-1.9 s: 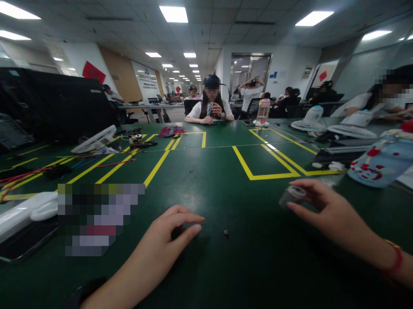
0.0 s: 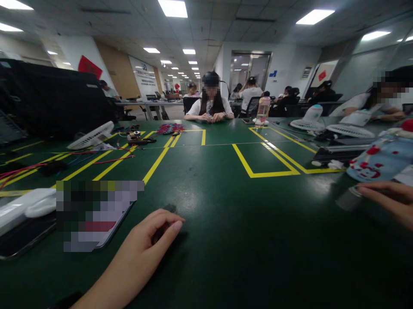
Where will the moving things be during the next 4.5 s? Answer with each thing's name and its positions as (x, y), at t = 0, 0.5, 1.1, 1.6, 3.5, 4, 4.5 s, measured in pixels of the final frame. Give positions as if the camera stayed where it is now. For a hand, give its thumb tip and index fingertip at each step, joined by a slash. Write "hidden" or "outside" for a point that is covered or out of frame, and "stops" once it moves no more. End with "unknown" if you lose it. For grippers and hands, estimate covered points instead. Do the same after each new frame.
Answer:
small silver can-shaped cylinder: (349, 199) (291, 211) (229, 223) (239, 223) (344, 199) (344, 199) (332, 194)
left hand: (182, 223)/(185, 226) (183, 223)/(186, 226) (223, 217)/(230, 212) (225, 227)/(231, 228) (178, 224)/(181, 229) (177, 226)/(180, 231) (181, 225)/(186, 233)

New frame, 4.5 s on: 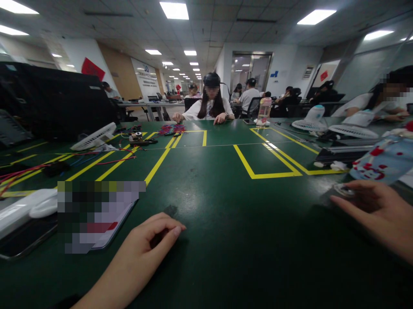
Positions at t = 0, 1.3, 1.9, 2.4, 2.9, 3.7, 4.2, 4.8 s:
small silver can-shaped cylinder: (336, 196) (255, 211) (312, 206) (353, 202) (353, 202) (353, 202) (353, 202) (333, 197)
left hand: (182, 227)/(187, 234) (221, 228)/(228, 223) (189, 236)/(197, 234) (186, 232)/(191, 238) stops
right hand: (335, 200)/(343, 189) (254, 220)/(253, 197) (311, 210)/(313, 184) (264, 212)/(256, 207) (259, 195)/(253, 196) unknown

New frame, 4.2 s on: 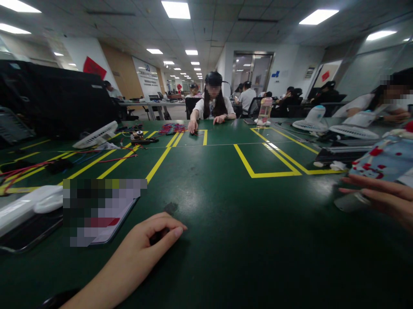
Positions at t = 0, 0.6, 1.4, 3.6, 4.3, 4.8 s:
small silver can-shaped cylinder: (350, 202) (331, 196) (233, 225) (341, 195) (340, 194) (233, 222)
left hand: (185, 228)/(188, 235) (187, 227)/(190, 234) (229, 211)/(236, 216) (179, 223)/(182, 224) (179, 224)/(182, 227) (182, 229)/(186, 227)

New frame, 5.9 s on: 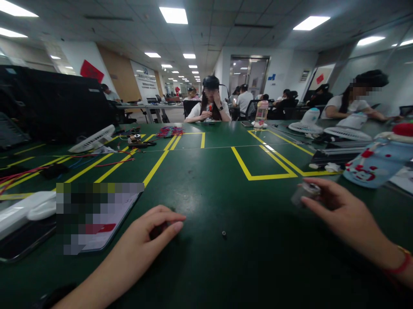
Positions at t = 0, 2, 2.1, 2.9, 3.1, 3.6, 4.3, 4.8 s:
small silver can-shaped cylinder: (305, 195) hidden (317, 189) (229, 226) (233, 225) (336, 195) (332, 196) (332, 196)
tiny dark metal tab: (224, 233) hidden hidden (227, 212) (226, 219) (223, 233) hidden hidden
left hand: (184, 223)/(189, 220) (176, 224)/(177, 233) (176, 223)/(178, 231) (222, 212)/(227, 215) (222, 231)/(227, 232) (174, 218)/(177, 220) (177, 219)/(180, 228) (179, 221)/(182, 230)

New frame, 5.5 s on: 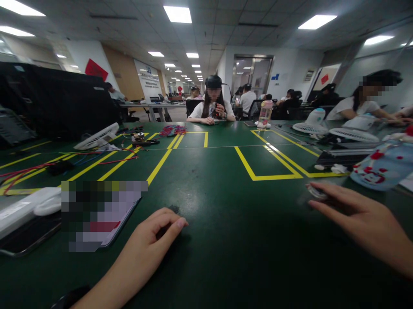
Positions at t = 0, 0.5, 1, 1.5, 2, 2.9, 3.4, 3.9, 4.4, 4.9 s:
small silver can-shaped cylinder: (313, 196) (231, 227) (244, 226) (339, 198) (339, 198) (339, 198) (293, 204) (237, 225) (241, 229) (248, 227)
left hand: (186, 220)/(187, 231) (206, 219)/(211, 214) (228, 229)/(233, 229) (179, 219)/(182, 220) (182, 217)/(183, 219) (184, 215)/(184, 221) (185, 216)/(185, 222) (214, 226)/(222, 217) (238, 222)/(245, 220) (228, 235)/(236, 230)
right hand: (315, 208)/(310, 187) (236, 250)/(230, 201) (250, 240)/(239, 214) (336, 205)/(340, 189) (230, 237)/(225, 231) (346, 189)/(348, 187) (299, 212)/(295, 191) (240, 246)/(238, 205) (240, 245)/(236, 206) (247, 238)/(240, 212)

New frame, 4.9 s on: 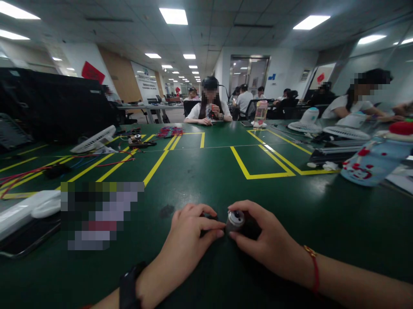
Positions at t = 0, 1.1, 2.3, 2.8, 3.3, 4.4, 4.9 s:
small silver can-shaped cylinder: (235, 222) (325, 195) (274, 204) (224, 220) (233, 220) (322, 192) (322, 192)
left hand: (221, 232)/(228, 226) (175, 215)/(184, 213) (180, 219)/(186, 216) (218, 216)/(226, 213) (221, 227)/(228, 225) (183, 220)/(188, 226) (185, 222)/(190, 227)
right hand: (238, 233)/(231, 209) (252, 210)/(248, 207) (282, 213)/(277, 190) (228, 238)/(227, 203) (239, 230)/(233, 207) (251, 211)/(247, 207) (332, 184)/(336, 188)

